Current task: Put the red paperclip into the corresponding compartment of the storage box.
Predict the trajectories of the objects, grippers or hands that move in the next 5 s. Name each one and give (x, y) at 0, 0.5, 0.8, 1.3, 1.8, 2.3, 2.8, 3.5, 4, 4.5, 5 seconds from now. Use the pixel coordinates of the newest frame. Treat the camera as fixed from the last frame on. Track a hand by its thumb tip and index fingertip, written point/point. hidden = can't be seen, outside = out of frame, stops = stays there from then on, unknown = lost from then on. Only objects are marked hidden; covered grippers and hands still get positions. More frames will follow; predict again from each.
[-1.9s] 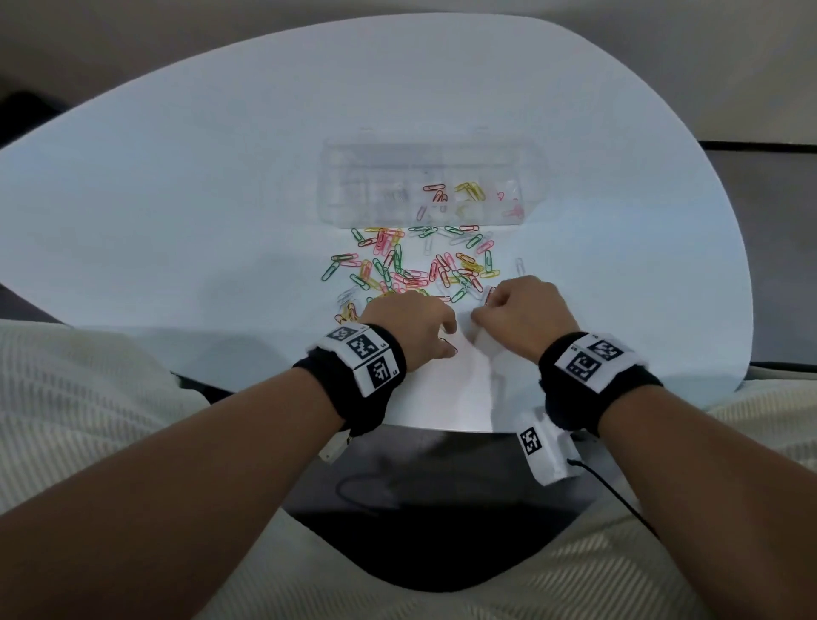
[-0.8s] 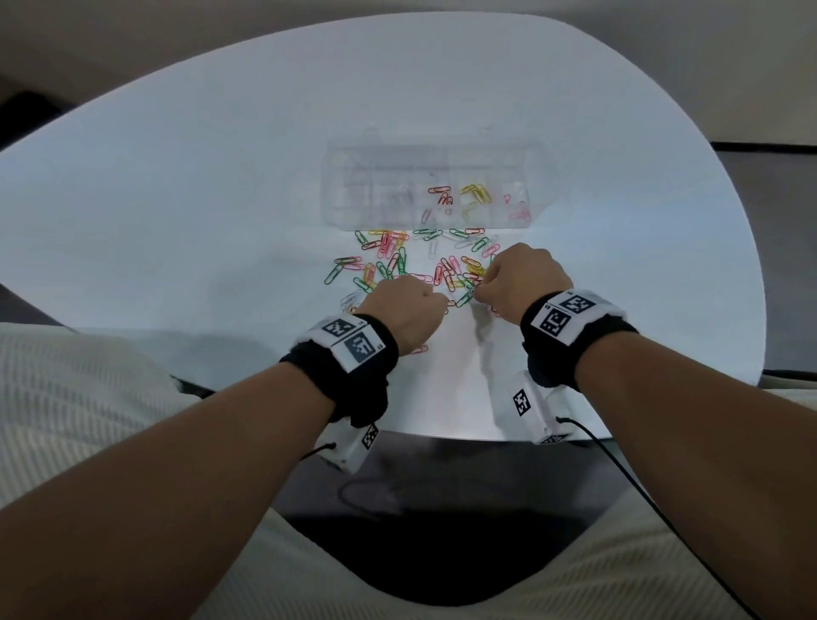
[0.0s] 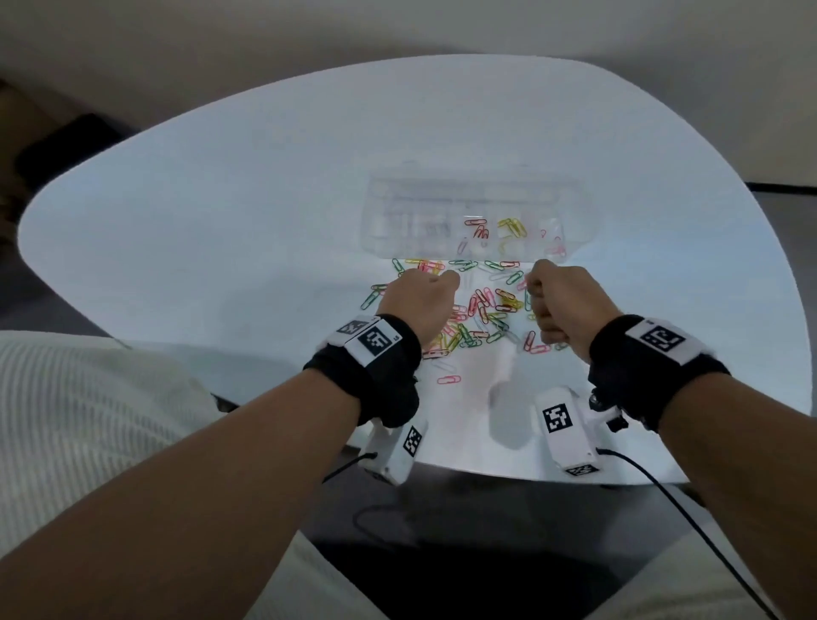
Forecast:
left hand: (450, 281)/(432, 295) (423, 192)/(438, 215) (452, 189)/(461, 201) (482, 197)/(486, 196) (494, 319)/(507, 318) (460, 381)/(470, 370) (453, 388)/(462, 379) (459, 386)/(461, 373) (475, 362)/(475, 361) (441, 323)/(446, 317) (447, 328)/(447, 320)
right hand: (533, 280)/(548, 290) (484, 180)/(476, 198) (491, 154)/(493, 201) (573, 204)/(561, 211) (548, 336)/(540, 333) (542, 360)/(542, 361) (528, 373)/(544, 374) (559, 360)/(546, 345) (512, 290)/(500, 291) (493, 297)/(494, 303) (511, 304)/(511, 313)

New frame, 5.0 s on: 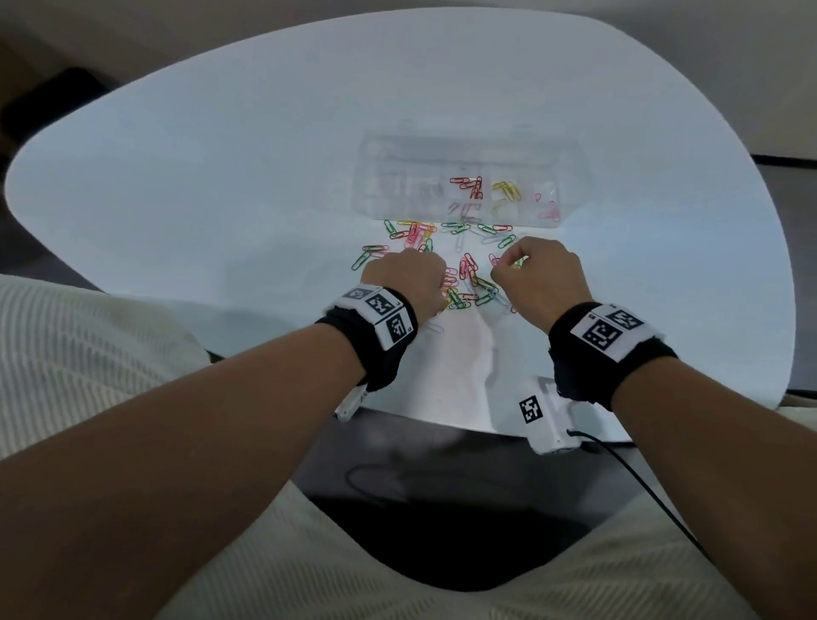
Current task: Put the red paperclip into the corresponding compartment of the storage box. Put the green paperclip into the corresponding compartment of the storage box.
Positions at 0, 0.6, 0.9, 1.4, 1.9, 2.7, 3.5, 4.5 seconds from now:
left hand: (437, 288)/(436, 280) (425, 285)/(427, 293) (433, 283)/(436, 288) (440, 296)/(437, 287) (445, 282)/(443, 270) (477, 224)/(477, 240) (554, 144)/(559, 153) (514, 258)/(520, 260)
right hand: (500, 264)/(500, 273) (494, 277)/(496, 286) (493, 279)/(495, 288) (552, 252)/(561, 258) (547, 264)/(563, 267) (560, 247)/(584, 244) (611, 96)/(584, 146) (565, 270)/(560, 273)

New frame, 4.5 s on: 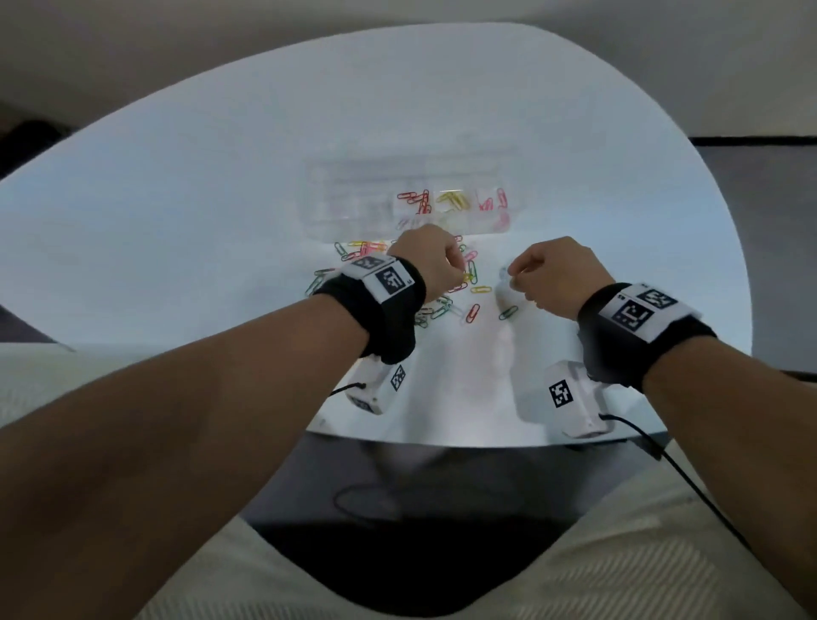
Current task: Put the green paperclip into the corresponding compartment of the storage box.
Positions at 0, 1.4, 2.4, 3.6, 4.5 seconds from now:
left hand: (458, 270)/(466, 271) (425, 268)/(435, 271) (396, 319)/(394, 319) (352, 231)/(334, 254) (372, 300)/(368, 308)
right hand: (512, 276)/(508, 279) (511, 279)/(501, 276) (471, 275)/(468, 283) (397, 295)/(407, 310) (436, 271)/(442, 288)

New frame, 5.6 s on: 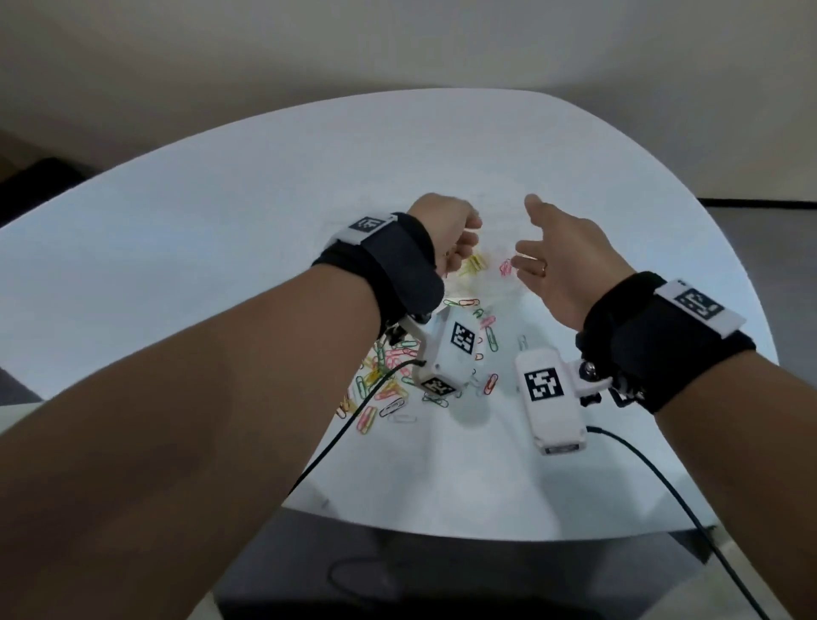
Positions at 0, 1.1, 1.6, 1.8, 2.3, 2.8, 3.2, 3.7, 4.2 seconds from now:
left hand: (470, 224)/(476, 232) (455, 382)/(460, 374) (454, 374)/(472, 349) (460, 369)/(471, 343) (435, 378)/(435, 387) (425, 388)/(428, 385) (437, 409)/(452, 393) (430, 372)/(417, 381) (371, 337)/(377, 350)
right hand: (521, 199)/(515, 226) (527, 386)/(516, 371) (518, 397)/(517, 393) (526, 372)/(517, 382) (491, 335)/(499, 344) (506, 362)/(530, 374) (502, 361)/(502, 376) (445, 393)/(435, 388) (433, 412)/(450, 422)

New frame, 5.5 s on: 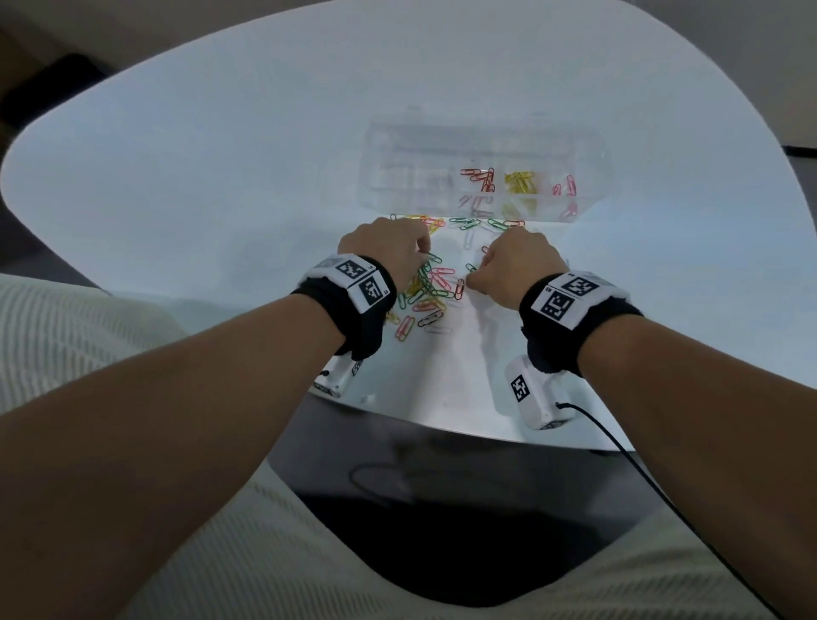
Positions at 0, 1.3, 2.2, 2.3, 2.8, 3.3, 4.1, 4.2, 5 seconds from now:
left hand: (428, 247)/(427, 249) (392, 124)/(397, 127) (388, 112)/(393, 131) (390, 104)/(404, 123) (414, 287)/(409, 289) (414, 295)/(404, 285) (409, 251)/(413, 270) (409, 259)/(418, 267) (418, 282)/(419, 273)
right hand: (466, 277)/(487, 275) (442, 160)/(442, 166) (477, 82)/(463, 100) (488, 127)/(470, 122) (456, 314)/(448, 310) (446, 291)/(440, 288) (504, 307)/(520, 288) (499, 299)/(507, 280) (440, 272)/(435, 268)

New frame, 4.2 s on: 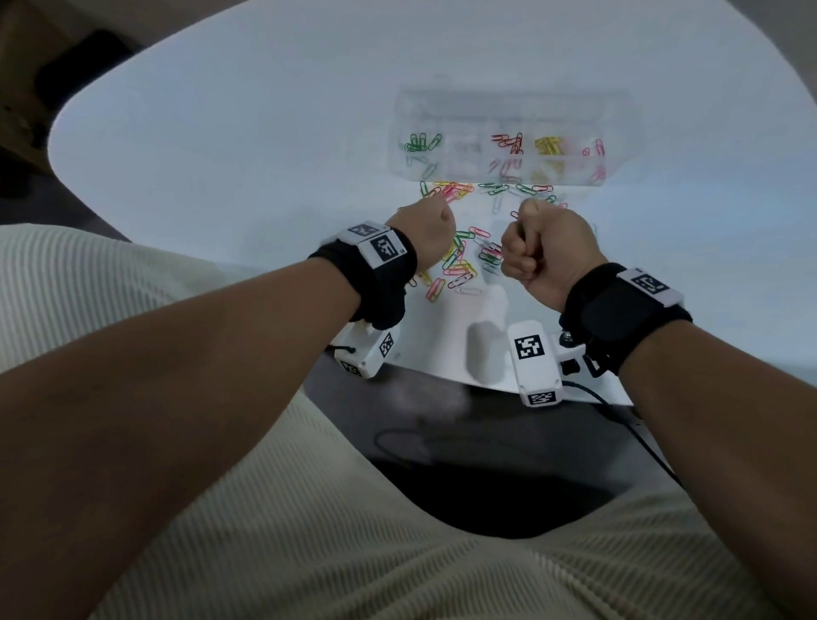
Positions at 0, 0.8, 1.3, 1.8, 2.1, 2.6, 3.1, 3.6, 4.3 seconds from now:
left hand: (441, 222)/(450, 230) (449, 245)/(449, 236) (451, 248)/(449, 237) (447, 218)/(445, 224) (444, 212)/(447, 199) (466, 240)/(474, 227) (461, 232)/(448, 239) (459, 167)/(439, 188) (387, 102)/(404, 114)
right hand: (531, 256)/(541, 237) (470, 235)/(465, 232) (470, 258)/(502, 251) (547, 242)/(565, 256) (534, 250)/(555, 245) (494, 262)/(494, 263) (481, 262)/(505, 262) (524, 205)/(543, 205) (442, 108)/(448, 122)

